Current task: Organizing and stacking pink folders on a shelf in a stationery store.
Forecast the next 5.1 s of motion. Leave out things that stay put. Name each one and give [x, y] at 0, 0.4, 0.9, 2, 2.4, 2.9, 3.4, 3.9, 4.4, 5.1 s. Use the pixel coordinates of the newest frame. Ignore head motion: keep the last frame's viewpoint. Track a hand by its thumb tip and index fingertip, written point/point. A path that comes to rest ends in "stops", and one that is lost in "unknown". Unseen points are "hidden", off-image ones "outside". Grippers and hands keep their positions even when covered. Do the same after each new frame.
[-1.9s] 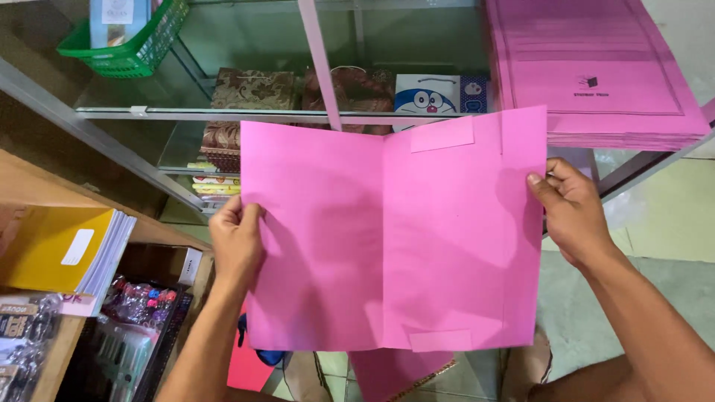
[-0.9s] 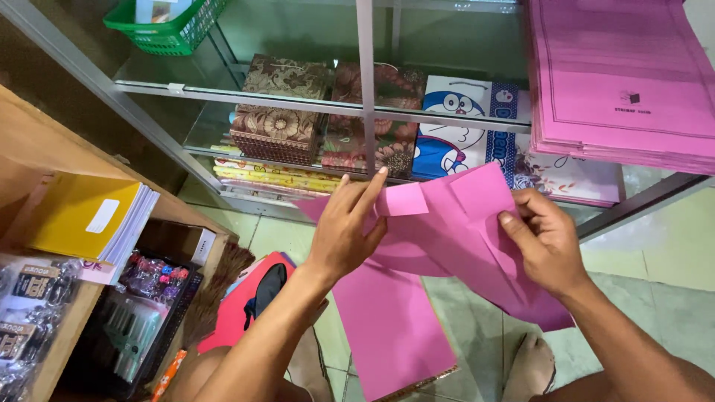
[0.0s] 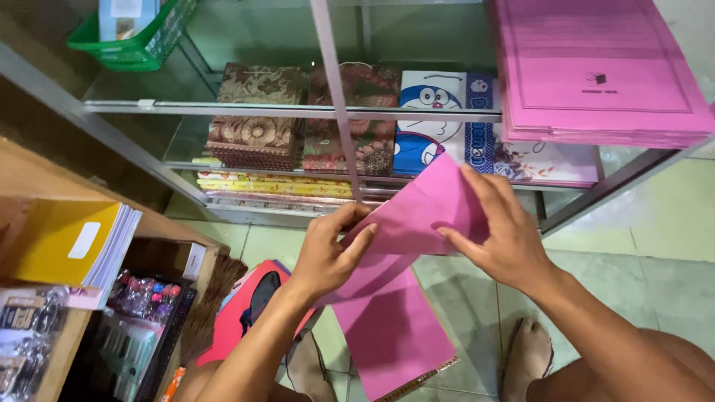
pink paper folder: [408, 223] [404, 234] [410, 256] [434, 268] [406, 238] [389, 228] [394, 234] [457, 250] [422, 211] [451, 226]
left hand: [373, 227]/[370, 221] [377, 234]/[373, 225] [407, 224]/[395, 187] [425, 259]/[413, 196] [344, 222]/[352, 204] [327, 210]/[333, 207] [329, 213]/[337, 206] [364, 234]/[367, 204] [312, 197]/[316, 196] [413, 262]/[413, 225]
right hand: [442, 232]/[465, 164] [457, 224]/[460, 166] [464, 240]/[435, 212] [471, 246]/[450, 232] [473, 243]/[464, 185] [464, 232]/[457, 172] [482, 211]/[461, 203] [477, 217]/[474, 207] [515, 233]/[516, 212] [489, 213]/[483, 203]

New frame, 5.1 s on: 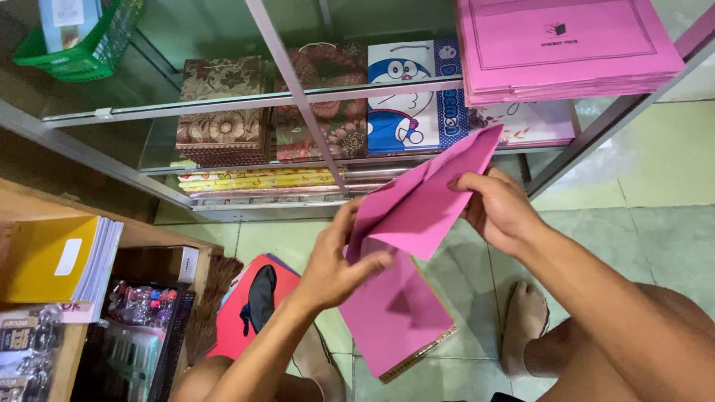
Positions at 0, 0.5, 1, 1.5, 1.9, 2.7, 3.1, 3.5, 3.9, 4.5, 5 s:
pink paper folder: [419, 201] [349, 165] [378, 177] [395, 170] [402, 236] [402, 221] [407, 239] [388, 186] [388, 186] [511, 137] [536, 16]
left hand: [381, 242]/[377, 206] [292, 199]/[290, 194] [284, 189]/[294, 177] [356, 236]/[358, 234] [387, 250]/[369, 222] [360, 238]/[359, 221] [363, 227]/[369, 216] [316, 199]/[322, 191] [310, 185]/[318, 177] [421, 196]/[419, 169] [437, 81]/[421, 55]
right hand: [458, 182]/[452, 173] [442, 196]/[474, 124] [474, 162]/[468, 161] [475, 168]/[479, 145] [445, 249]/[412, 225] [457, 203]/[445, 193] [464, 199]/[454, 186] [479, 189]/[494, 139] [458, 204]/[457, 173] [624, 114]/[677, 61] [541, 128]/[527, 92]

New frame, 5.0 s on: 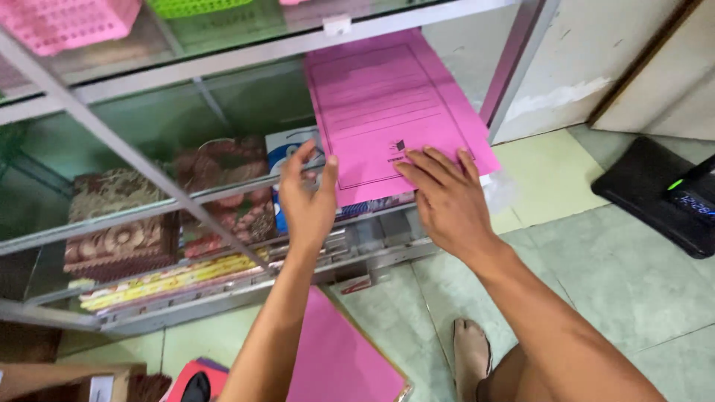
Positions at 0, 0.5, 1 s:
pink paper folder: [391, 109] [396, 92] [394, 92]
left hand: [332, 163]/[316, 144] [360, 169]/[337, 142] [359, 171]/[337, 143]
right hand: [419, 190]/[399, 165] [410, 167]/[405, 126] [401, 161]/[404, 129]

